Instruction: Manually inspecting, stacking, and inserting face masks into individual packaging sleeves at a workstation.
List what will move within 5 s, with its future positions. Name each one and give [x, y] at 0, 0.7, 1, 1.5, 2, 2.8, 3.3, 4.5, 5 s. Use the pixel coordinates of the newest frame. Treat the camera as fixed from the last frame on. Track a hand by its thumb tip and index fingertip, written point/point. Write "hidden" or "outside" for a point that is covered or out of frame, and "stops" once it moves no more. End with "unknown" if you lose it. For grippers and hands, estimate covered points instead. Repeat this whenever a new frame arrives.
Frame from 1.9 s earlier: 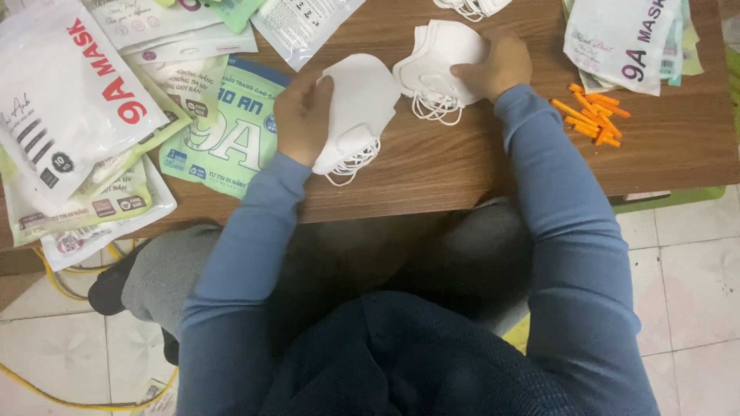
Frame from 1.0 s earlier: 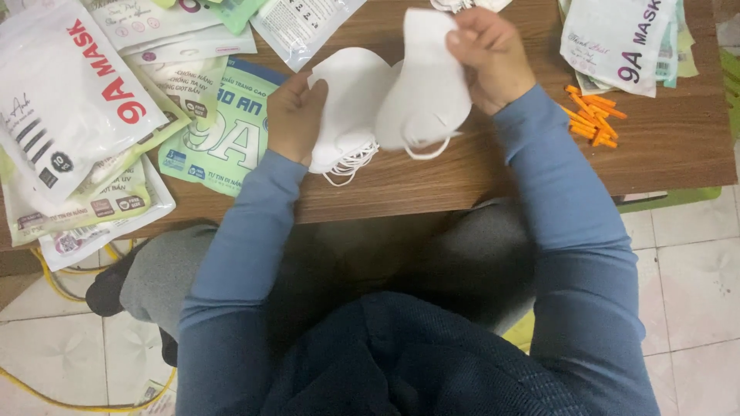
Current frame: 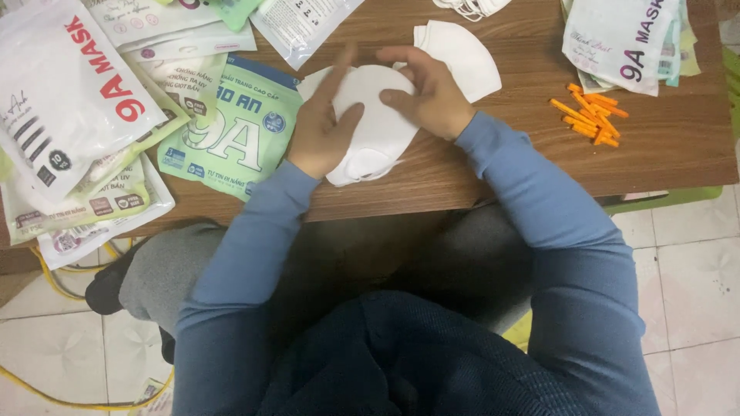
stack of white masks: [356, 129] [351, 117] [349, 117] [334, 121] [351, 122] stops
white folded mask: [370, 119] [354, 112] [351, 113] [332, 110] hidden hidden hidden hidden hidden
white folded mask: [462, 55] [442, 61] [443, 59] [388, 102] [355, 116] [353, 115] [355, 117] hidden hidden
white folded mask: hidden hidden hidden hidden hidden [436, 64] [437, 61] [366, 119] [351, 115]
left hand: [356, 104]/[349, 49] [329, 93]/[342, 77] [333, 96]/[342, 81] [334, 74]/[346, 87] [333, 84]/[339, 105] [330, 82]/[339, 84] [330, 83]/[339, 85] [335, 85]/[343, 109] [322, 79]/[333, 91]
right hand: [381, 95]/[380, 56] [442, 72]/[467, 32] [459, 42]/[469, 32] [406, 72]/[409, 67] [415, 61]/[414, 55] [440, 74]/[468, 48] [443, 74]/[472, 42] [385, 83]/[391, 79] [449, 54]/[458, 44]

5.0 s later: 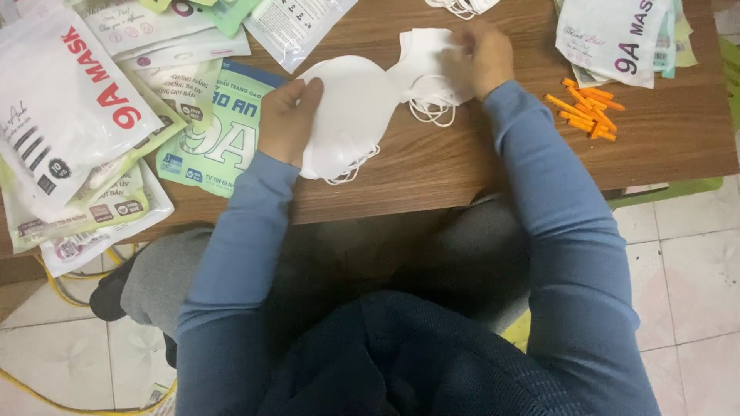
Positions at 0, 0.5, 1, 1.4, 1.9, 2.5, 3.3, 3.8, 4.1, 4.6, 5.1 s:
white folded mask: [430, 64] [431, 61] [420, 32] [368, 109] [350, 104] [346, 105] [333, 111] hidden hidden hidden hidden
white folded mask: hidden hidden hidden [437, 59] [437, 59] [431, 66] [407, 54] [346, 104] [335, 100] [336, 101] [336, 107]
white folded mask: hidden hidden hidden hidden hidden hidden hidden [436, 65] [436, 65] [429, 68] [425, 40]
left hand: [318, 80]/[330, 91] [321, 83]/[333, 85] [315, 83]/[312, 65] [332, 86]/[310, 117] [315, 79]/[325, 69] [307, 76]/[319, 68] [311, 79]/[303, 106] [326, 84]/[333, 76] [301, 73]/[309, 86] [301, 74]/[301, 92] [311, 99]/[323, 84]
right hand: [445, 52]/[454, 41] [439, 75]/[463, 41] outside [390, 76]/[396, 74] [422, 48]/[422, 46] [436, 77]/[457, 42] [431, 45]/[432, 10] [368, 99]/[371, 72] [440, 42]/[444, 36] [437, 71]/[464, 37] [447, 31]/[461, 7]

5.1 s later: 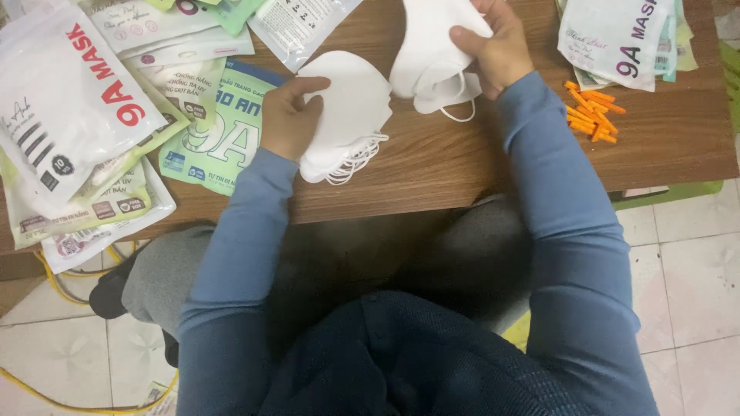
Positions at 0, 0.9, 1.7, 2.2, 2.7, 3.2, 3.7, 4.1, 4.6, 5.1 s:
stack of white masks: [343, 118] [344, 122] [339, 112] [341, 112] [349, 126] [259, 49] [271, 58] [273, 59] [275, 66] [317, 79]
pile of white masks: hidden hidden hidden hidden hidden [340, 115] [369, 104] [361, 108] [396, 69] [398, 60]
white folded mask: [435, 42] [349, 114] [340, 102] [336, 106] hidden hidden hidden hidden hidden hidden
white folded mask: [449, 92] [451, 68] [425, 86] [440, 54] [363, 115] [255, 40] [270, 50] [272, 50] [274, 62] [318, 76]
white folded mask: hidden hidden hidden hidden hidden hidden [437, 44] [464, 49] stops
left hand: [315, 100]/[328, 85] [321, 89]/[316, 107] [312, 85]/[301, 54] [307, 72]/[323, 66] [341, 89]/[351, 107] [205, 36]/[213, 28] [223, 41]/[236, 27] [224, 42]/[236, 28] [225, 47]/[240, 32] [274, 58]/[281, 44]
right hand: [451, 34]/[466, 10] [463, 66]/[485, 35] [438, 88]/[455, 62] [467, 20]/[463, 3] [378, 86]/[386, 82] [322, 160]/[299, 124] [408, 90]/[402, 61] [361, 147]/[346, 96] [389, 114]/[378, 78] [378, 114]/[381, 76]

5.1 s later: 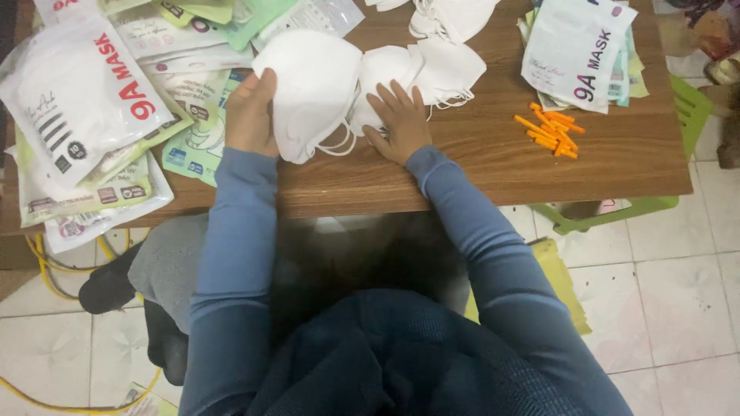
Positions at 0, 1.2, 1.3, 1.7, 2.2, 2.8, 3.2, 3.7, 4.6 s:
stack of white masks: [309, 92] [365, 171] [368, 170] [379, 171] [381, 182] [394, 176] stops
pile of white masks: [384, 83] [372, 92] stops
white folded mask: [309, 89] [365, 169] [368, 168] [380, 169] [382, 179] hidden hidden hidden hidden
white folded mask: [449, 69] [444, 75] [444, 74] [439, 80] [462, 69] [397, 162] [396, 160] [392, 160] hidden
white folded mask: hidden hidden hidden hidden hidden [445, 85] [443, 81] [443, 84] [396, 172]
left hand: [271, 72]/[279, 62] [337, 153]/[345, 144] [339, 151]/[347, 142] [357, 150]/[366, 143] [362, 162]/[372, 156] [374, 148]/[385, 151] stops
right hand: [365, 128]/[368, 96] [437, 86]/[470, 58] [438, 85]/[468, 57] [462, 88]/[468, 59] [502, 78]/[496, 62] [433, 152]/[426, 149] [473, 90]/[481, 84] [460, 93]/[476, 82] [412, 169]/[427, 141]

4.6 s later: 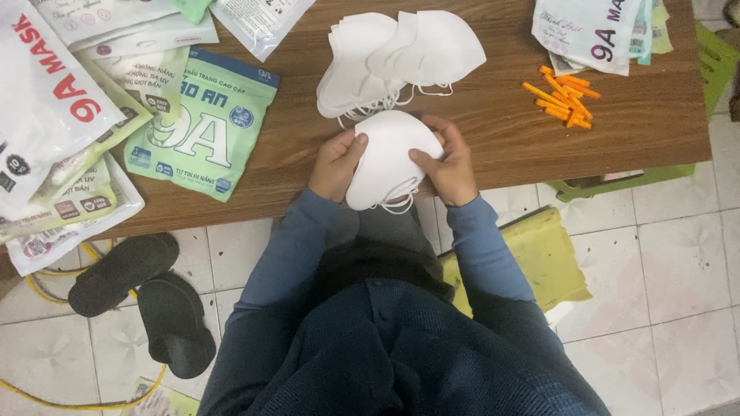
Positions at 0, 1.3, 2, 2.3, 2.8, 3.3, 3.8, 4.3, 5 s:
stack of white masks: [388, 162] [369, 156] [388, 155] [386, 153] [380, 156] [382, 161] [308, 142] [345, 147] [345, 132]
pile of white masks: [356, 65] [356, 65] [356, 65] [356, 65] [356, 65] [356, 65] [365, 66] [427, 52] [426, 47]
white folded mask: [393, 156] [367, 153] hidden hidden hidden hidden hidden hidden hidden
white folded mask: [444, 47] [426, 119] [391, 150] [389, 149] hidden hidden hidden hidden hidden
white folded mask: hidden [427, 46] [427, 46] [421, 45] [396, 144] [386, 158] [313, 140] [347, 145] [346, 129]
white folded mask: hidden hidden hidden hidden [375, 61] [375, 61] [367, 59] [431, 46] [432, 41]
left hand: [365, 132]/[377, 128] [358, 129]/[367, 122] [364, 131]/[370, 122] [363, 134]/[367, 119] [355, 128]/[365, 122] [361, 133]/[369, 129] [292, 128]/[276, 98] [320, 132]/[323, 115] [318, 117]/[328, 107]
right hand: [411, 151]/[426, 117] [444, 122]/[488, 73] [449, 109]/[471, 86] [441, 78]/[435, 57] [433, 156]/[423, 143] [411, 180]/[399, 167] [349, 75]/[383, 27] [421, 67]/[477, 7] [445, 40]/[468, 8]

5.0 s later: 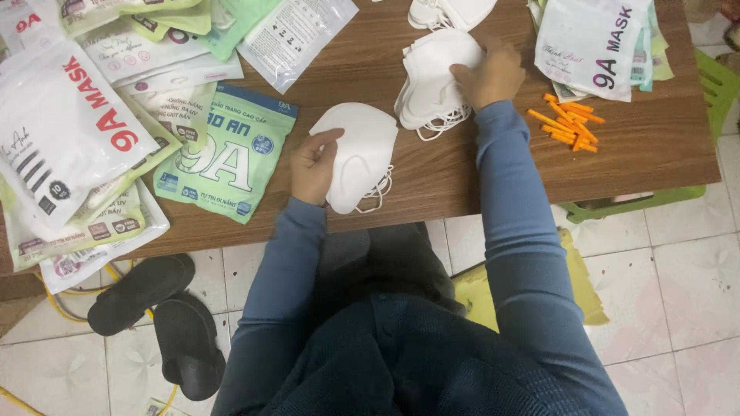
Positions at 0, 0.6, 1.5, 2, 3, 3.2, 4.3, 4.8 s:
white folded mask: [441, 69] [436, 69] [364, 157] [361, 155] [336, 166] hidden hidden hidden
white folded mask: hidden hidden [449, 64] [436, 71] [381, 127] [365, 146] [363, 150] [342, 163]
white folded mask: hidden hidden hidden hidden [445, 67] [445, 67] [435, 69] [391, 133]
right hand: [453, 68]/[475, 38] [455, 66]/[471, 44] [426, 90]/[419, 87] [440, 74]/[470, 47] [406, 108]/[410, 103] [387, 118]/[391, 112] [463, 54]/[469, 46] [416, 110]/[419, 104]

